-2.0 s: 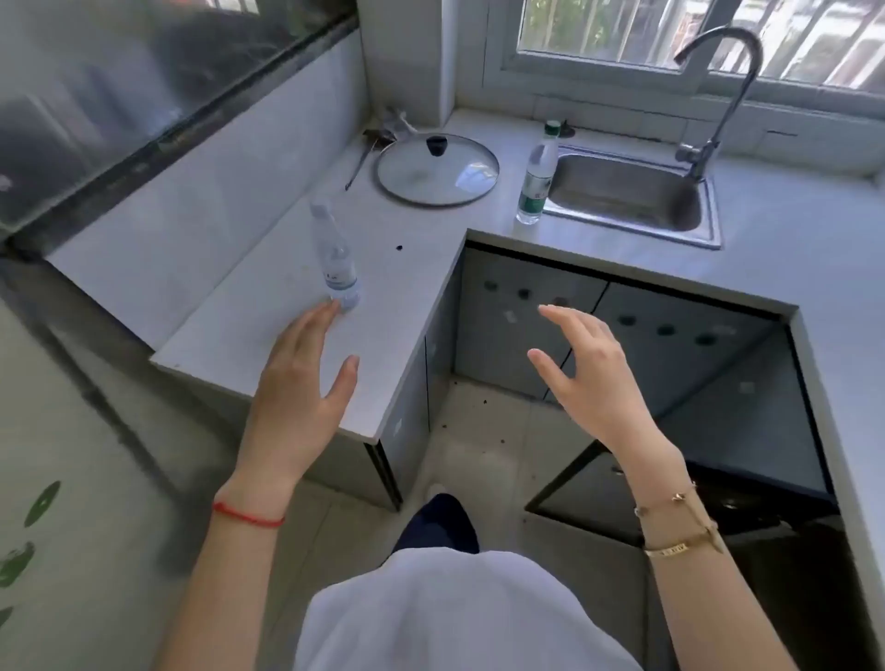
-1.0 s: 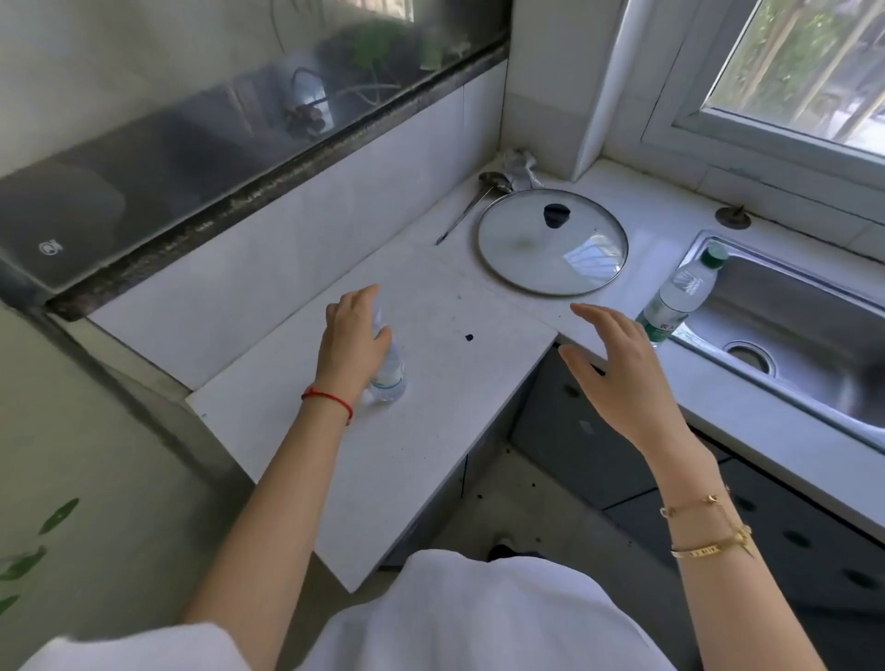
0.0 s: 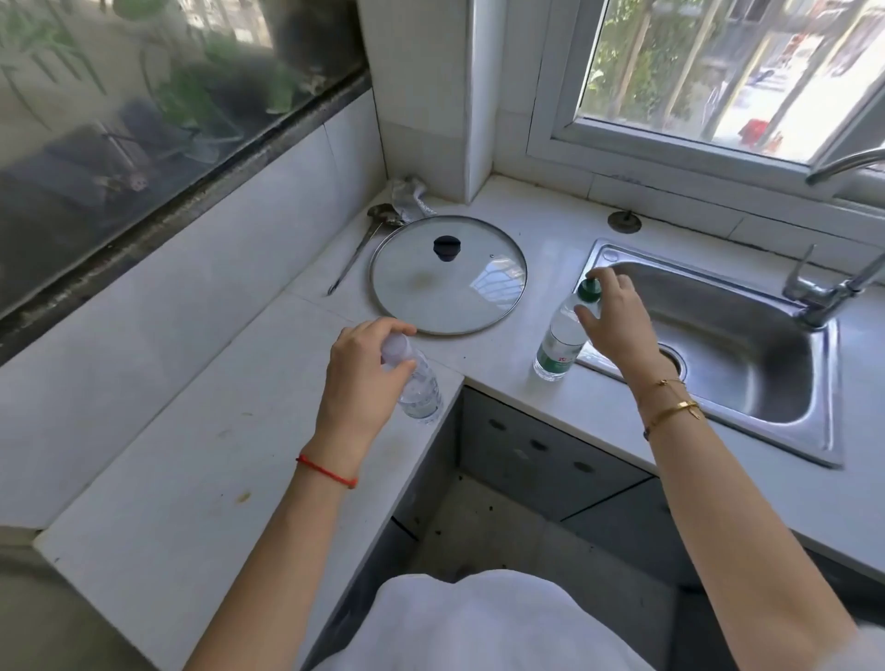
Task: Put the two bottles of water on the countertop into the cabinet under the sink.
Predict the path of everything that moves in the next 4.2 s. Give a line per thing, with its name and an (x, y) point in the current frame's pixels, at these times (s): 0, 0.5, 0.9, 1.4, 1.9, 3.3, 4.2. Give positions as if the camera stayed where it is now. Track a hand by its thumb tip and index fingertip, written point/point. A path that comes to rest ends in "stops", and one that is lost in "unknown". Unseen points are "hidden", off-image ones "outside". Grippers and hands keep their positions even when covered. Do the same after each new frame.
clear water bottle with pale cap and bluish label: (412, 379) (413, 403) (395, 508) outside outside outside outside
water bottle with green cap and green label: (566, 333) (560, 360) (555, 505) outside outside outside outside
left hand: (408, 361)/(412, 332) (414, 389)/(414, 355) (391, 503)/(406, 467) outside outside outside outside
right hand: (581, 311)/(591, 281) (573, 352)/(579, 329) (566, 513)/(576, 487) outside outside outside outside

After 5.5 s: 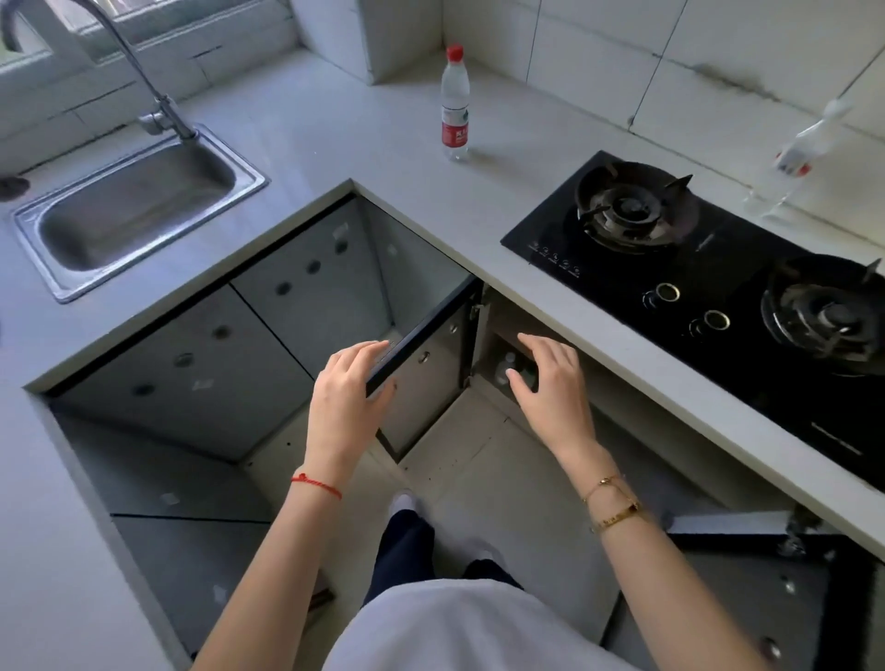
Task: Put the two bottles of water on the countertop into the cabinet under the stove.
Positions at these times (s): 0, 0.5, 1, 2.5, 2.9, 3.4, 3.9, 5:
water bottle with red cap and red label: (455, 105) (455, 105) (455, 105) (464, 92) (486, 100) (597, 113) (683, 131) (660, 146)
left hand: (388, 380)/(383, 347) (329, 269)/(324, 233) (396, 177)/(397, 144) (462, 69)/(465, 48) (488, 80)/(494, 67) (601, 89)/(614, 74) (689, 107)/(706, 90) (670, 126)/(684, 107)
right hand: (512, 369)/(521, 335) (461, 283)/(479, 252) (512, 202)/(533, 173) (558, 64)/(570, 45) (587, 77)/(602, 58) (753, 93)/(780, 75) (831, 114)/(857, 92) (801, 133)/(819, 124)

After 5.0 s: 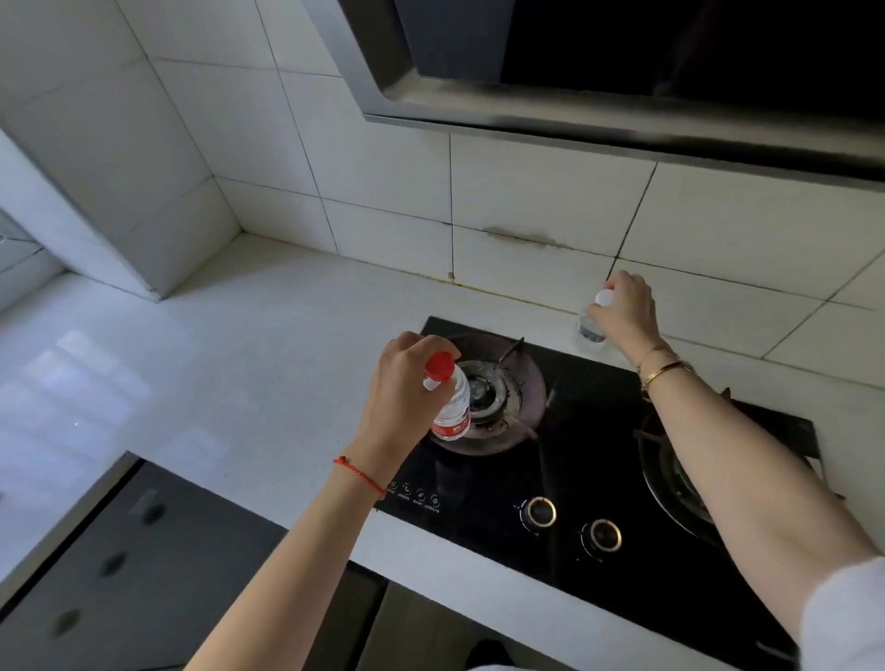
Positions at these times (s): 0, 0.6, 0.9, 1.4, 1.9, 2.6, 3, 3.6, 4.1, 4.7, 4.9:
water bottle with red cap and red label: (448, 398) (376, 599) outside outside (461, 647) (476, 591) (483, 588) stops
clear water bottle with white cap: (596, 320) (556, 520) outside outside (496, 652) (502, 593) (503, 592) (506, 598) stops
left hand: (448, 378)/(456, 353) (383, 560)/(397, 527) outside outside (460, 646)/(464, 625) (476, 591)/(484, 579) (485, 585)/(489, 573) (471, 606)/(475, 586) (454, 654)/(460, 629) outside outside
right hand: (598, 304)/(610, 290) (567, 515)/(584, 487) outside outside (497, 661)/(500, 651) (505, 594)/(509, 581) (503, 588)/(511, 572) (510, 612)/(521, 595) (507, 656)/(519, 632) outside outside

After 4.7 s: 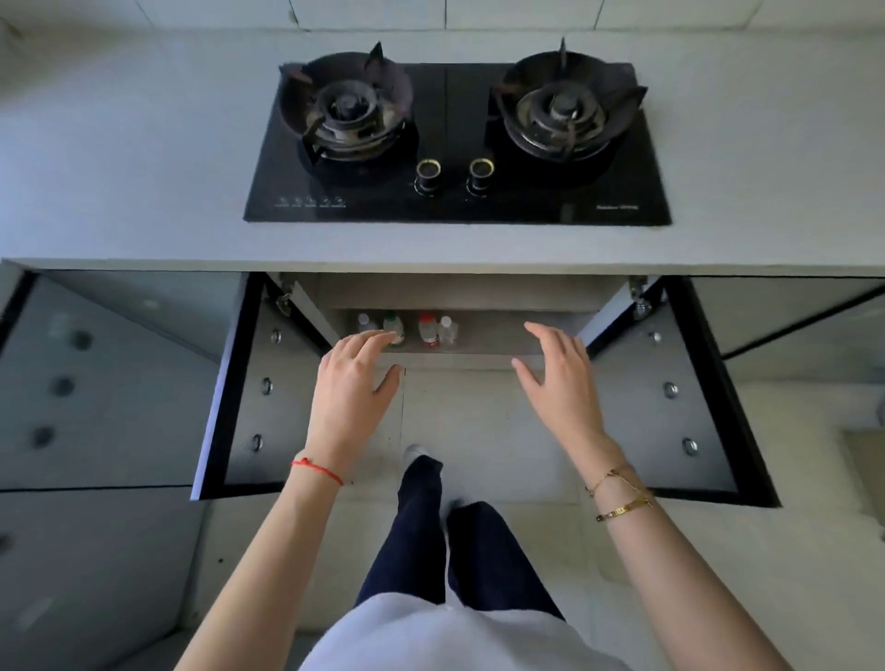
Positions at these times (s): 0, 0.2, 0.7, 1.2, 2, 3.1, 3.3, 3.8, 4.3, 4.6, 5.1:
left hand: (390, 370)/(391, 338) (390, 373)/(391, 336) (499, 415)/(513, 370) (879, 564)/outside outside outside outside outside outside outside outside
right hand: (518, 359)/(530, 327) (556, 382)/(575, 344) (682, 526)/(732, 493) outside outside outside outside outside outside outside outside

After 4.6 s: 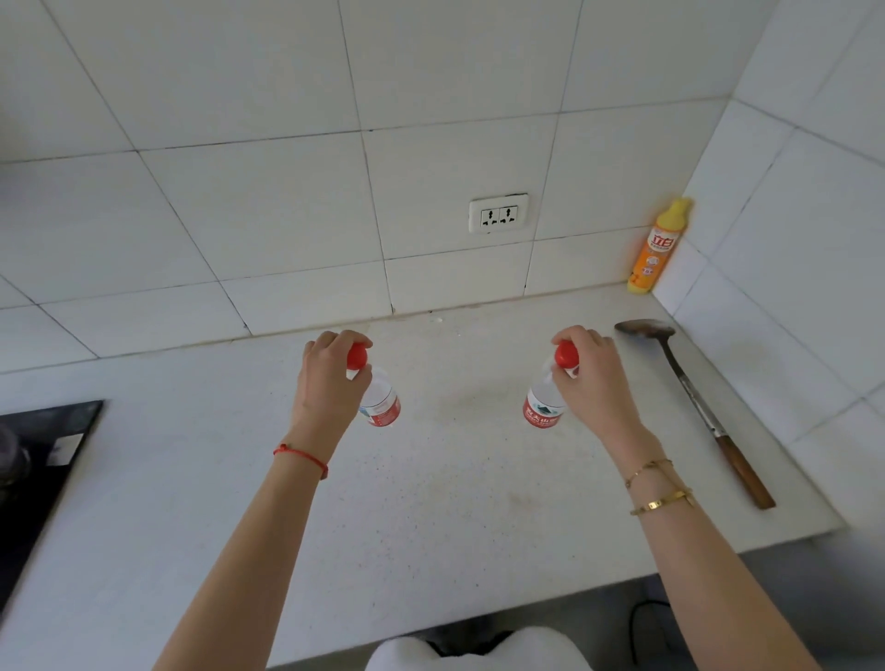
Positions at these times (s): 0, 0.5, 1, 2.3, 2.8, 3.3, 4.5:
water bottle with red cap and red-blue picture label: (373, 389) (354, 515) outside hidden hidden outside outside
water bottle with red cap and red-white label: (549, 389) (486, 483) outside hidden hidden outside outside
left hand: (359, 368)/(367, 347) (338, 520)/(345, 489) outside unknown
right hand: (561, 366)/(557, 345) (494, 472)/(483, 445) outside unknown

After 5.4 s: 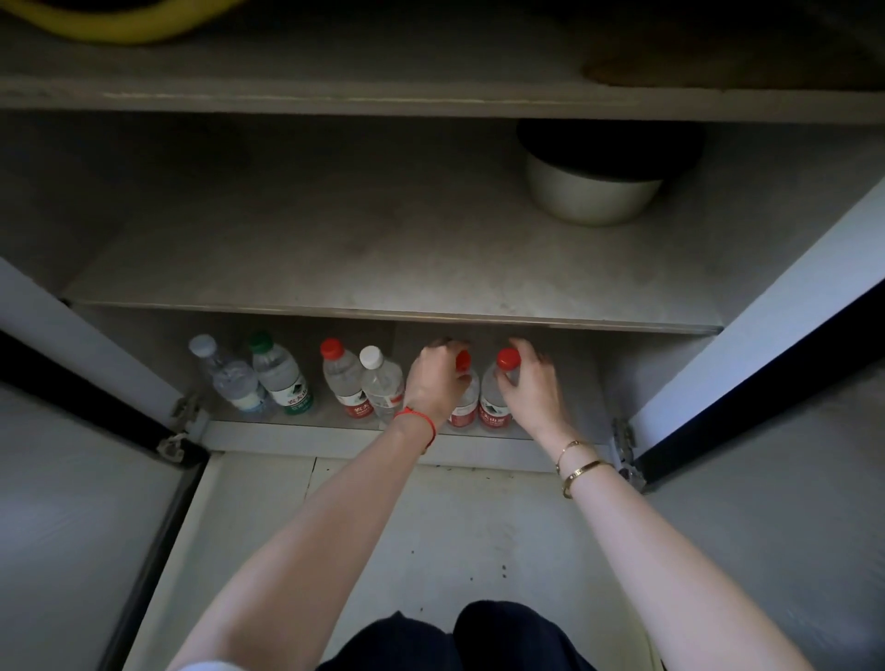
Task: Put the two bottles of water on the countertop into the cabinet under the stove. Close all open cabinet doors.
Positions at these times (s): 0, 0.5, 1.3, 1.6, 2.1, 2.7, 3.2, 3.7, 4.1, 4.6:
water bottle with red cap and red-white label: (498, 390) (483, 421) stops
grey cabinet door with black frame and three vents: (76, 512) (76, 512) (76, 512) (76, 512) (76, 512) outside outside (90, 451) (164, 336) (173, 311)
left hand: (463, 375)/(469, 344) (436, 394)/(435, 357) (168, 458)/(141, 406) outside unknown
right hand: (496, 369)/(508, 341) (495, 389)/(505, 355) (269, 395)/(263, 332) outside unknown

